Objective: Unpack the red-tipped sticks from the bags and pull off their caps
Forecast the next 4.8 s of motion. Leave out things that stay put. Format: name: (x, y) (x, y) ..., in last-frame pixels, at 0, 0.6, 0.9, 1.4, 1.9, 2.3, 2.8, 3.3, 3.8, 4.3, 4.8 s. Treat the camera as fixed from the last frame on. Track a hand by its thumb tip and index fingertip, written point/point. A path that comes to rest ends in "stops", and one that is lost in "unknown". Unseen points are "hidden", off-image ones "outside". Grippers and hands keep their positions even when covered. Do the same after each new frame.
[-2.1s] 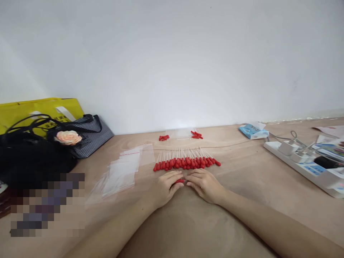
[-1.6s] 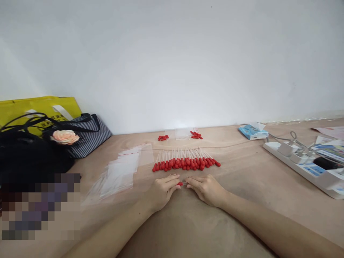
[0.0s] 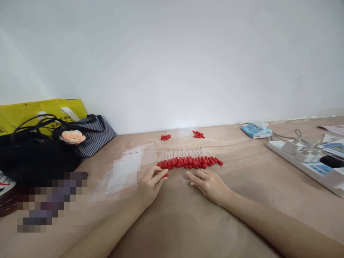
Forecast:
red rubber cap: (165, 176) (152, 173) stops
clear glass stick: (190, 181) (189, 170) (189, 172) (187, 182) (185, 187) stops
red rubber cap: hidden hidden hidden (162, 162) (167, 159) (177, 182) (184, 189) (183, 189) (177, 187) (154, 168) (150, 172)
clear glass stick: hidden hidden hidden hidden (176, 155) (189, 177) (192, 186) (191, 186) (191, 184) (191, 173) (189, 173)
left hand: (164, 176)/(168, 171) (153, 170)/(155, 167) (155, 168)/(152, 171) (168, 164)/(165, 162) (170, 162)/(171, 158) (173, 184)/(179, 180) (176, 188)/(183, 187) (184, 187)/(188, 177) (174, 185)/(178, 182) (154, 170)/(157, 161) (157, 169)/(155, 167)
right hand: (193, 182)/(188, 174) (195, 174)/(187, 173) (193, 179)/(185, 177) (186, 195)/(183, 185) (192, 184)/(186, 179) (194, 183)/(190, 166) (191, 188)/(185, 182) (190, 189)/(184, 181) (197, 186)/(189, 182) (198, 181)/(188, 172) (192, 181)/(186, 182)

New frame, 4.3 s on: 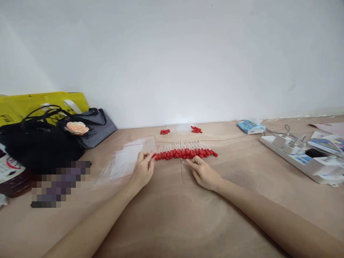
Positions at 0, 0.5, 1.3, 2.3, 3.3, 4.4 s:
clear glass stick: (188, 162) (186, 162) (174, 175) (174, 175) hidden hidden
red rubber cap: hidden hidden (174, 154) (174, 169) (177, 172) (176, 174)
left hand: (153, 159)/(157, 152) (156, 159)/(154, 157) (180, 155)/(180, 151) (170, 171)/(174, 167) (177, 174)/(181, 169) (174, 174)/(178, 175)
right hand: (194, 169)/(184, 162) (188, 169)/(183, 170) (189, 171)/(184, 169) (185, 175)/(179, 163) (182, 175)/(178, 172) (184, 176)/(181, 176)

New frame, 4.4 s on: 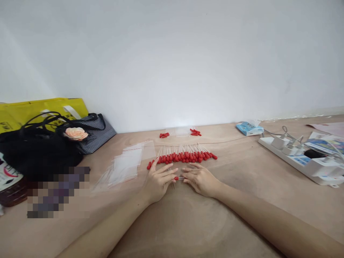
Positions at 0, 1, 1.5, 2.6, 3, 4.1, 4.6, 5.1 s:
red rubber cap: (176, 178) (144, 162) (146, 166) stops
clear glass stick: (184, 178) (180, 168) (177, 172) (185, 177) (185, 177) (185, 177) hidden hidden
red rubber cap: hidden hidden hidden hidden (175, 158) (180, 175) stops
left hand: (174, 178)/(178, 179) (148, 164)/(145, 160) (150, 168)/(149, 163) (173, 173)/(175, 169) (177, 161)/(180, 156) (173, 178)/(182, 176) (179, 178)/(183, 174) (179, 178)/(182, 175)
right hand: (184, 180)/(182, 179) (185, 172)/(181, 172) (177, 174)/(177, 176) (189, 176)/(185, 174) (189, 176)/(186, 174) (187, 176)/(183, 172) (186, 177)/(181, 174) (184, 178)/(181, 176)

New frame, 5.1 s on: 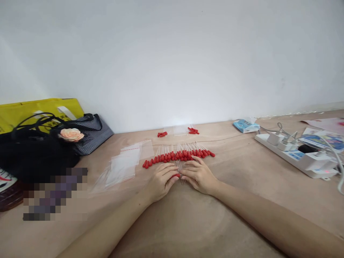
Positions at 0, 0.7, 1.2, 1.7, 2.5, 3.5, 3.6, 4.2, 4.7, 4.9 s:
red rubber cap: (177, 176) (176, 177) (158, 160) (140, 163) stops
clear glass stick: (185, 176) (184, 178) (185, 163) (186, 164) (183, 173) (183, 173) (183, 173) hidden hidden hidden
red rubber cap: hidden hidden hidden hidden hidden hidden hidden (177, 156) (170, 162) (176, 169)
clear glass stick: hidden hidden hidden hidden hidden hidden hidden hidden (182, 155) (185, 165)
left hand: (177, 177)/(180, 174) (173, 178)/(179, 177) (158, 163)/(161, 158) (145, 160)/(142, 161) (171, 161)/(170, 158) (169, 172)/(174, 171) (169, 172)/(173, 170) (180, 157)/(181, 154) (168, 165)/(171, 160) (171, 174)/(174, 170)
right hand: (182, 177)/(180, 175) (184, 177)/(181, 177) (192, 167)/(186, 161) (191, 168)/(185, 169) (189, 167)/(184, 170) (191, 170)/(186, 172) (191, 170)/(187, 173) (191, 170)/(187, 173) (190, 165)/(191, 153) (185, 172)/(181, 163)

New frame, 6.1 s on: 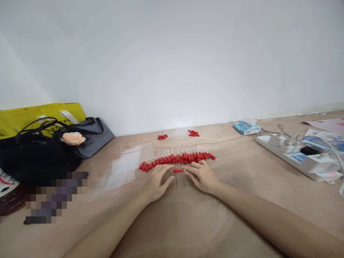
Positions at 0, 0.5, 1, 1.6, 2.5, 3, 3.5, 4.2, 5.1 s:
red rubber cap: (178, 171) (176, 175) (177, 177) (177, 179) (156, 165) (135, 160) (142, 161) (143, 165) (143, 165)
clear glass stick: (188, 171) (184, 175) (185, 177) (185, 179) (188, 165) (188, 169) (185, 175) (184, 177) hidden
left hand: (172, 177)/(175, 167) (179, 178)/(182, 174) (178, 178)/(182, 177) (176, 180)/(181, 177) (158, 167)/(160, 161) (136, 162)/(136, 160) (143, 163)/(141, 162) (173, 187)/(168, 179) (184, 162)/(185, 156)
right hand: (186, 173)/(181, 170) (183, 177)/(179, 174) (182, 177)/(181, 175) (184, 178)/(186, 180) (195, 172)/(188, 168) (193, 173)/(189, 173) (184, 180)/(188, 178) (190, 175)/(185, 172) (190, 175)/(187, 175)

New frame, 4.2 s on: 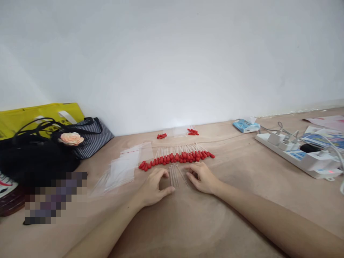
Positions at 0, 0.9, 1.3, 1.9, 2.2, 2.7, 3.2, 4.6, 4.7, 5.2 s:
red rubber cap: hidden (177, 158) (173, 148) (177, 175) (176, 175) (176, 177) (154, 163) (142, 165) stops
clear glass stick: hidden hidden (177, 138) (186, 173) (184, 175) (186, 177) (187, 166) (183, 175) stops
red-capped glass stick: hidden hidden hidden hidden hidden hidden hidden hidden (172, 156) (173, 147)
left hand: (172, 186)/(167, 178) (182, 161)/(184, 155) (176, 150)/(180, 148) (172, 179)/(177, 174) (177, 177)/(181, 172) (174, 177)/(178, 179) (154, 164)/(157, 159) (174, 164)/(173, 160) (177, 162)/(176, 157) (172, 151)/(172, 151)

